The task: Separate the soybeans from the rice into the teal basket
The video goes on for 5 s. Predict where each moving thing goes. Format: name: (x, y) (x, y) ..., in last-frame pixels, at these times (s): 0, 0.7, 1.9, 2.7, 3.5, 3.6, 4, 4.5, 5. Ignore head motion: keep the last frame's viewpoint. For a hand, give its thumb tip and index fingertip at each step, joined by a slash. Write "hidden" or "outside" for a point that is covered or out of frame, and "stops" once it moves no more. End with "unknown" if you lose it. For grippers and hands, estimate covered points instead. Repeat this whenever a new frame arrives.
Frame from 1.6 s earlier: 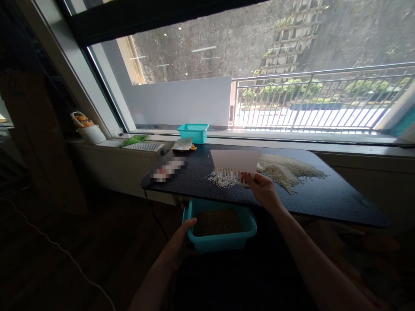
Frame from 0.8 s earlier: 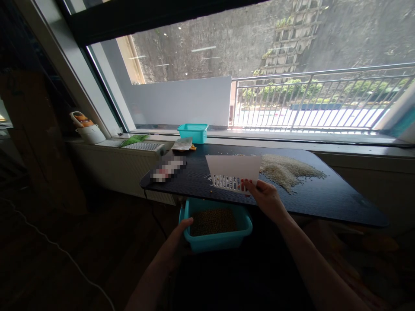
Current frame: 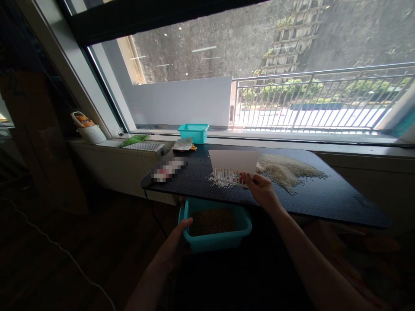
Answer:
teal plastic basket: (216, 225) (213, 223) (221, 228) (226, 229) (231, 232) stops
white slotted plastic scraper: (233, 167) (221, 172) (258, 164) (251, 170) (267, 184) (268, 175) (260, 175) stops
left hand: (191, 216)/(195, 217) (190, 216)/(197, 217) (194, 218)/(199, 219) (199, 219)/(203, 219) (204, 221)/(208, 221) stops
right hand: (241, 173)/(240, 181) (229, 178)/(228, 185) (260, 171)/(258, 176) (256, 179)/(252, 184) (276, 195)/(270, 198) (274, 188)/(268, 189) (266, 183)/(262, 187) stops

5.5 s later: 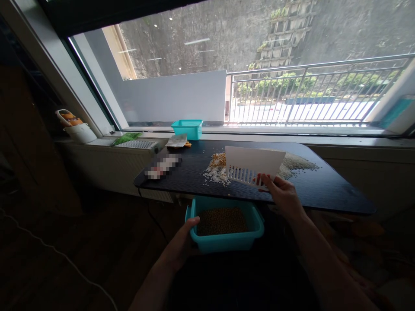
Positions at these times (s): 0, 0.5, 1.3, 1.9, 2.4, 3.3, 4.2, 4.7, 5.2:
teal plastic basket: (226, 225) (223, 225) (221, 222) (215, 222) (223, 225) (225, 225) (225, 224) (224, 223) (220, 224)
white slotted plastic scraper: (253, 167) (235, 172) (252, 183) (236, 176) (250, 165) (252, 167) (248, 168) (241, 173) (249, 164)
left hand: (199, 216)/(203, 215) (197, 215)/(202, 214) (195, 215)/(200, 214) (190, 214)/(196, 215) (196, 216)/(201, 215) (197, 216)/(203, 215) (198, 215)/(201, 214) (196, 215)/(201, 215) (194, 214)/(198, 215)
right hand: (260, 173)/(255, 177) (245, 179)/(241, 185) (262, 194)/(256, 197) (247, 183)/(243, 188) (256, 171)/(253, 175) (259, 172)/(256, 177) (256, 174)/(252, 177) (250, 181)/(247, 183) (257, 174)/(253, 175)

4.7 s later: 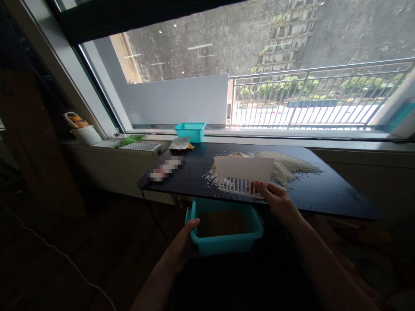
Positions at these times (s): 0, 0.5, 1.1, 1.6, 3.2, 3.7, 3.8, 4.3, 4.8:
white slotted plastic scraper: (243, 175) (252, 167) (246, 166) (240, 171) (268, 162) (240, 161) (238, 162) (234, 166) (241, 165)
right hand: (253, 184)/(249, 186) (259, 177)/(256, 178) (253, 172)/(250, 176) (249, 178)/(246, 182) (271, 175)/(269, 177) (253, 169)/(256, 176) unknown

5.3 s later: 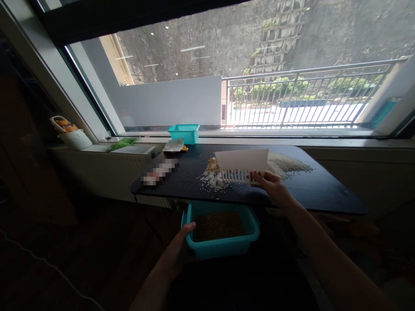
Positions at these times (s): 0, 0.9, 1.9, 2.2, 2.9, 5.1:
white slotted plastic scraper: (242, 165) (238, 165) (244, 171) (239, 174) (239, 169) (190, 191)
right hand: (253, 173)/(250, 174) (249, 171)/(248, 174) (257, 179)/(253, 180) (253, 181)/(249, 182) (251, 176)/(248, 177) (205, 204)/(198, 197)

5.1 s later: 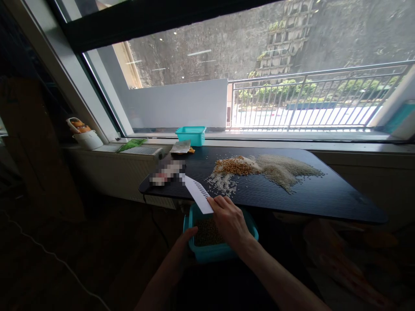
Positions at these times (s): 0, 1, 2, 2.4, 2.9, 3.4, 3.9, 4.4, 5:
teal plastic basket: (220, 233) (232, 236) (236, 238) (236, 237) (239, 237) (240, 236) (242, 237) (238, 235) (232, 230)
white slotted plastic scraper: (198, 193) (253, 179) (292, 161) (291, 162) (290, 168) (287, 170) (274, 169) (265, 178) (244, 190)
left hand: (198, 224)/(201, 225) (209, 224)/(212, 226) (211, 224)/(214, 225) (211, 223)/(213, 226) (213, 223)/(215, 224) (214, 223)/(218, 224) (215, 222)/(218, 225) (211, 222)/(215, 223) (205, 217)/(211, 220)
right hand: (212, 207)/(205, 200) (269, 195)/(261, 190) (292, 169)/(293, 174) (292, 170)/(291, 173) (293, 177)/(291, 180) (292, 180)/(289, 184) (280, 179)/(279, 184) (275, 190)/(271, 193) (252, 196)/(250, 198)

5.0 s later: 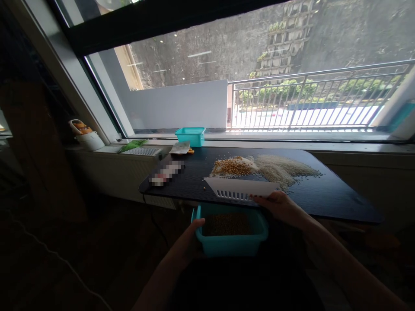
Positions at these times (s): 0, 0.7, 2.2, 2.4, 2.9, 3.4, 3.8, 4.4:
teal plastic basket: (230, 230) (212, 227) (228, 229) (230, 229) (238, 231) (242, 234) (240, 235) (230, 233)
white slotted plastic scraper: (241, 190) (236, 194) (239, 172) (238, 173) (241, 177) (256, 174) (275, 191) (262, 178)
left hand: (203, 217)/(209, 220) (186, 217)/(195, 222) (201, 215)/(207, 218) (203, 216)/(209, 218) (211, 216)/(219, 222) (213, 218)/(221, 223) (212, 223)/(218, 224) (206, 223)/(210, 224)
right hand: (249, 196)/(248, 198) (249, 197)/(245, 199) (246, 178)/(257, 186) (247, 179)/(258, 188) (249, 183)/(258, 193) (263, 184)/(269, 193) (284, 203)/(283, 205) (272, 188)/(272, 191)

